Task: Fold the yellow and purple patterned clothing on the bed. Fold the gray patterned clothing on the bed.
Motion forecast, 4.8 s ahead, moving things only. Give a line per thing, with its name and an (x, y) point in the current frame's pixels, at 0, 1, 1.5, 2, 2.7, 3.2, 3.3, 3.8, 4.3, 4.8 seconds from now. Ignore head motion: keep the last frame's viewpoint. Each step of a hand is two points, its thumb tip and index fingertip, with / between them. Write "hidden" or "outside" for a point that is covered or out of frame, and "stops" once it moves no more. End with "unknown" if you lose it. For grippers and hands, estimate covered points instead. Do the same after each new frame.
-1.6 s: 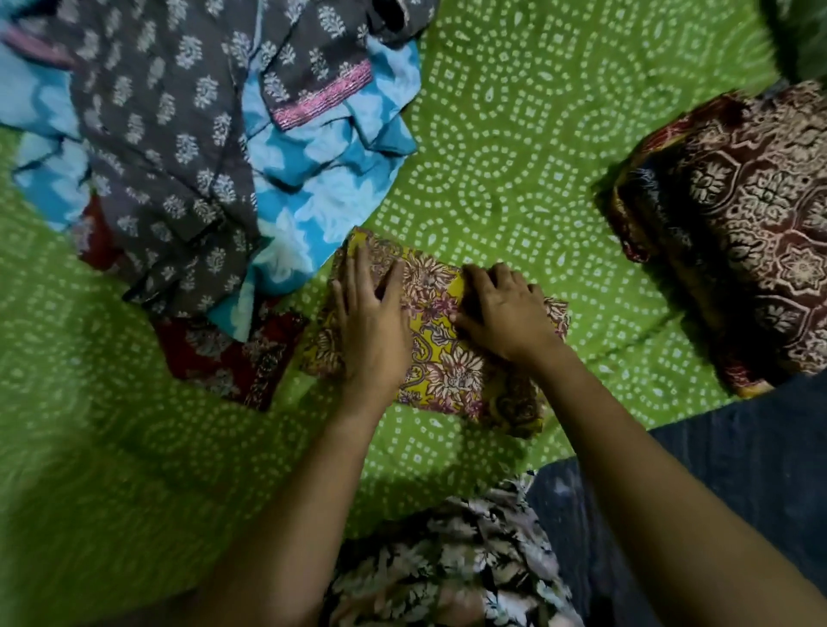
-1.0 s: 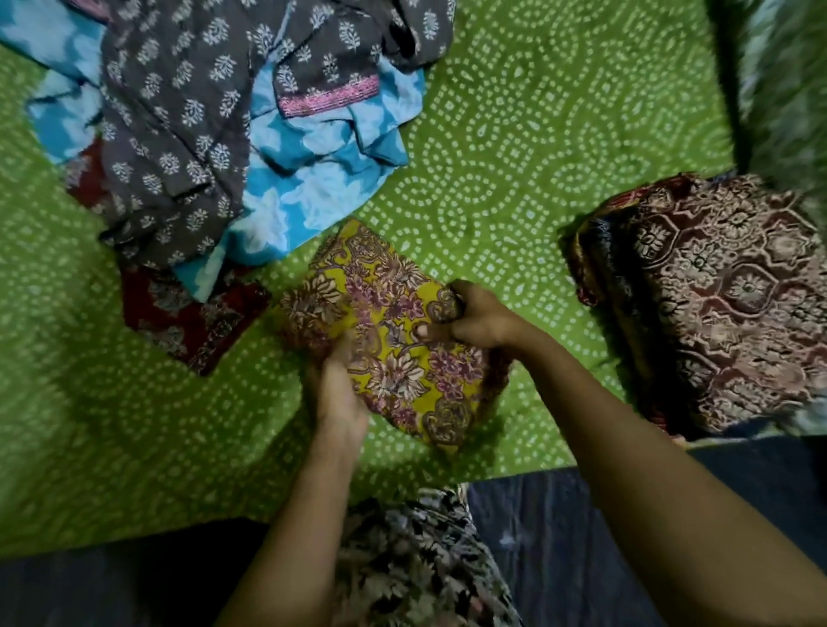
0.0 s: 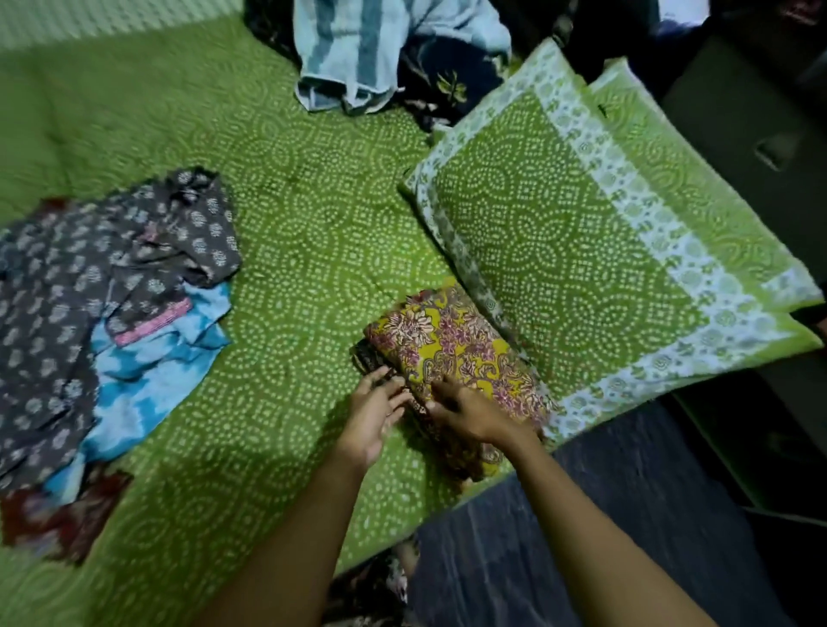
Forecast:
gray garment with white flower print: (78, 297) (78, 297) (78, 297) (145, 286) (125, 271) (108, 393) (112, 406) outside outside outside
left hand: (400, 382)/(393, 368) outside outside/(15, 334) outside/(3, 327) outside outside outside unknown
right hand: (426, 405)/(432, 380) (43, 284)/(61, 312) (73, 299)/(82, 319) (54, 322)/(82, 310) outside outside outside outside unknown

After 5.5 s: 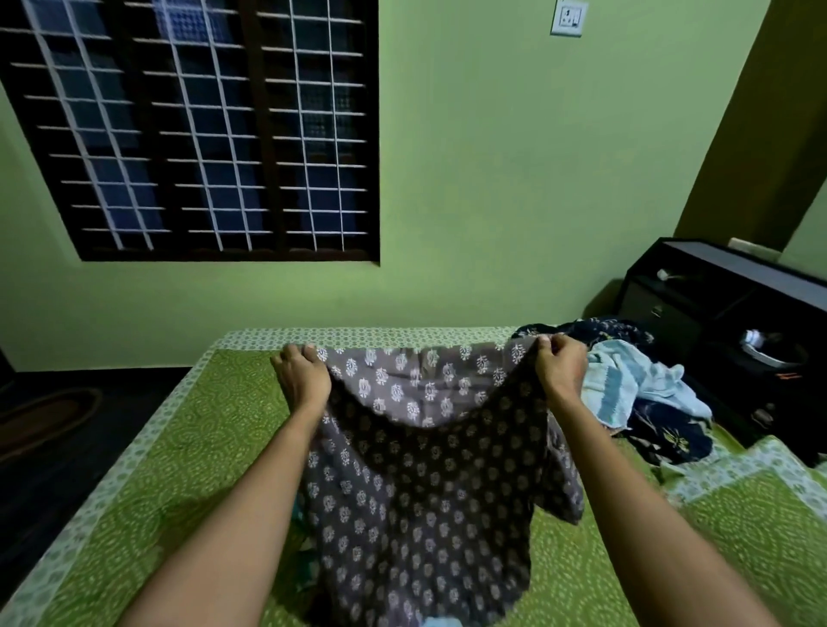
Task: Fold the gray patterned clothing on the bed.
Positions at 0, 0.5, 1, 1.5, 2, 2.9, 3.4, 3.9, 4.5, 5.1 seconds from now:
gray garment with white flower print: (426, 478) (435, 469) (423, 475) (383, 403) (371, 480) (465, 479) (450, 476) (387, 470) (397, 468) (449, 460)
left hand: (304, 350)/(300, 357) (377, 263)/(398, 299) (404, 289)/(406, 304) (354, 263)/(354, 273) (304, 322)/(294, 329) (440, 358)/(460, 328) (408, 388)/(405, 383) (391, 351)/(370, 355) (383, 350)/(364, 348) (385, 357)/(375, 342)
right hand: (545, 337)/(538, 347) (474, 295)/(467, 305) (422, 327)/(428, 326) (433, 401)/(457, 381) (441, 365)/(456, 361) (463, 346)/(481, 347) (493, 334)/(506, 340) (511, 355)/(518, 358) (492, 375)/(498, 377) (526, 336)/(518, 303)

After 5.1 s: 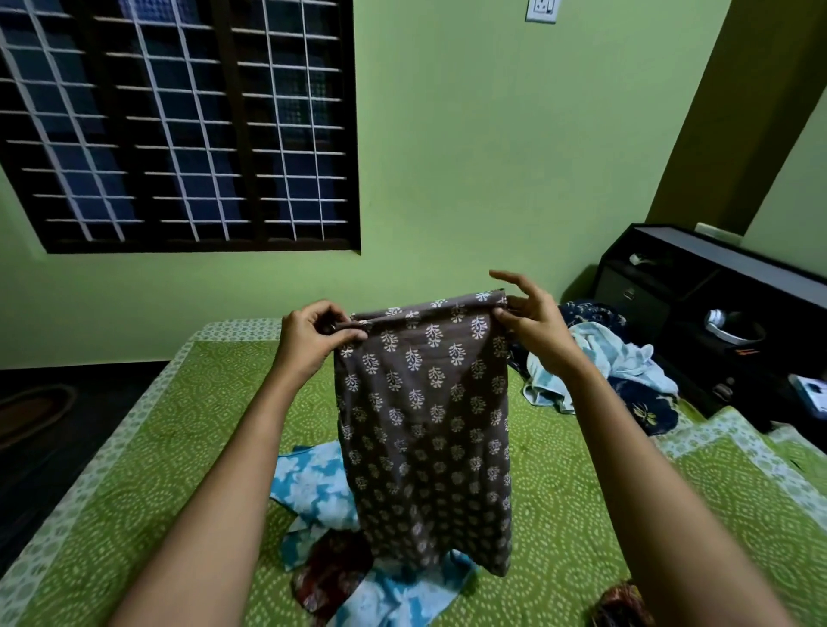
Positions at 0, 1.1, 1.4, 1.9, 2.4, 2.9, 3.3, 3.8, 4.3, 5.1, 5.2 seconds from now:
gray garment with white flower print: (426, 433) (512, 454) (574, 427) (581, 440) (533, 567) outside outside outside outside stops
left hand: (363, 336)/(352, 321) (472, 333)/(476, 333) (535, 326)/(540, 326) (532, 405)/(538, 403) (449, 617)/(453, 618) outside outside outside (455, 605)/(462, 606) (483, 573)/(472, 572) (485, 566)/(479, 575)
right hand: (497, 313)/(488, 281) (615, 342)/(610, 353) (668, 352)/(662, 354) (666, 458)/(663, 455) outside outside outside outside (498, 610)/(489, 608) stops

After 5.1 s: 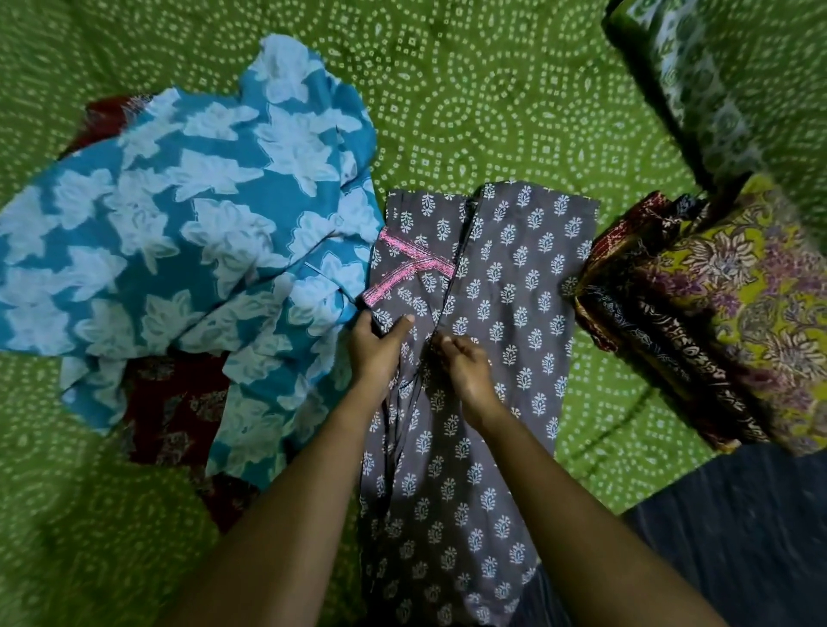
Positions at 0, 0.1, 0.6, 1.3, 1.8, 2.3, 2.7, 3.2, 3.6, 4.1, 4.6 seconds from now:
left hand: (409, 313)/(392, 310) (408, 304)/(404, 313) (531, 331)/(514, 299) (446, 340)/(432, 327) (460, 340)/(451, 343) (438, 334)/(430, 325) (387, 343)/(385, 342) (436, 357)/(428, 324) (434, 385)/(422, 347) (436, 458)/(429, 412) (404, 562)/(376, 524)
right hand: (441, 337)/(427, 337) (442, 338)/(431, 337) (515, 350)/(507, 346) (477, 307)/(461, 281) (465, 265)/(456, 249) (452, 218)/(441, 213) (401, 245)/(385, 223) (442, 302)/(447, 280) (451, 361)/(475, 324) (465, 450)/(486, 410) (494, 566)/(522, 538)

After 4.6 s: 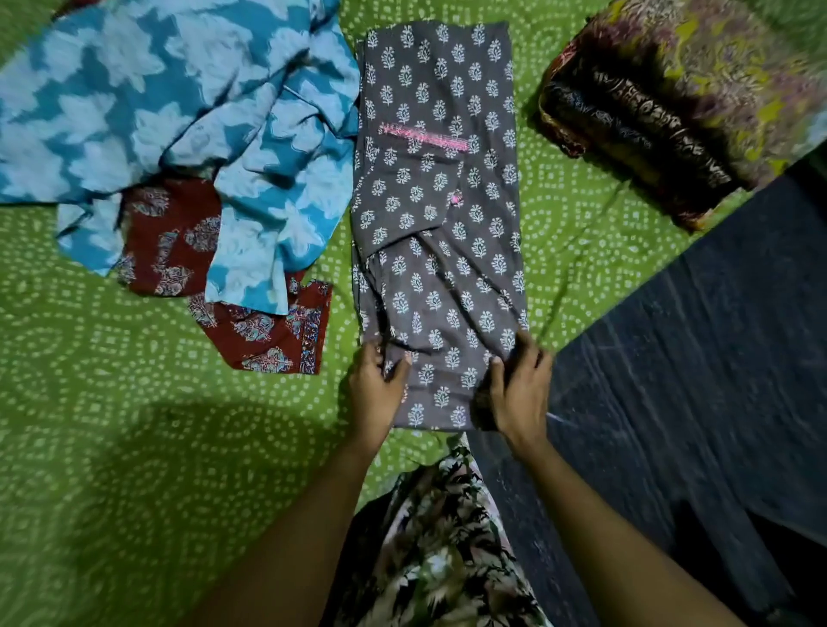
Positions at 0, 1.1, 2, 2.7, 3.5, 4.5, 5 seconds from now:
gray garment with white flower print: (439, 226) (441, 241) (442, 258) (439, 221) (441, 213) (442, 253) (449, 266)
left hand: (408, 360)/(378, 338) (389, 432)/(375, 439) (381, 425)/(368, 421) (370, 314)/(382, 315) (436, 299)/(419, 262) (394, 383)/(431, 348) (394, 287)/(406, 284)
right hand: (497, 357)/(521, 334) (493, 426)/(495, 423) (489, 450)/(490, 427) (533, 311)/(523, 325) (462, 292)/(471, 257) (489, 389)/(453, 362) (522, 291)/(503, 274)

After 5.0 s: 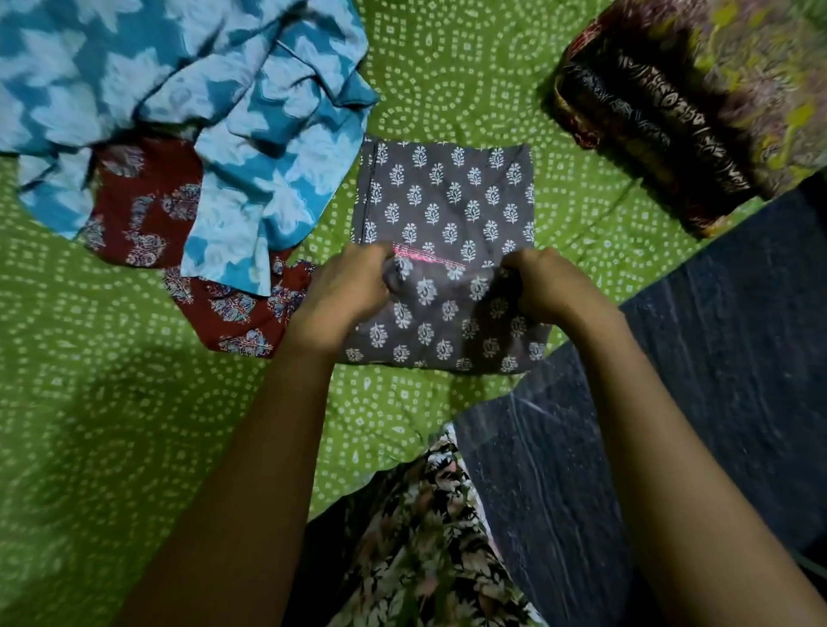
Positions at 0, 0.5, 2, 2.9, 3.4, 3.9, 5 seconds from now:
gray garment with white flower print: (446, 259) (444, 245) (451, 301) (444, 271) (442, 280) (477, 300) outside
left hand: (385, 277)/(398, 275) (425, 286)/(410, 256) (398, 326)/(405, 302) (429, 265)/(402, 226) (401, 301)/(383, 319) (470, 283)/(464, 265) outside
right hand: (521, 291)/(502, 271) (457, 283)/(467, 245) (544, 347)/(518, 346) (446, 263)/(445, 226) (428, 224)/(443, 224) (495, 235)/(522, 270) outside

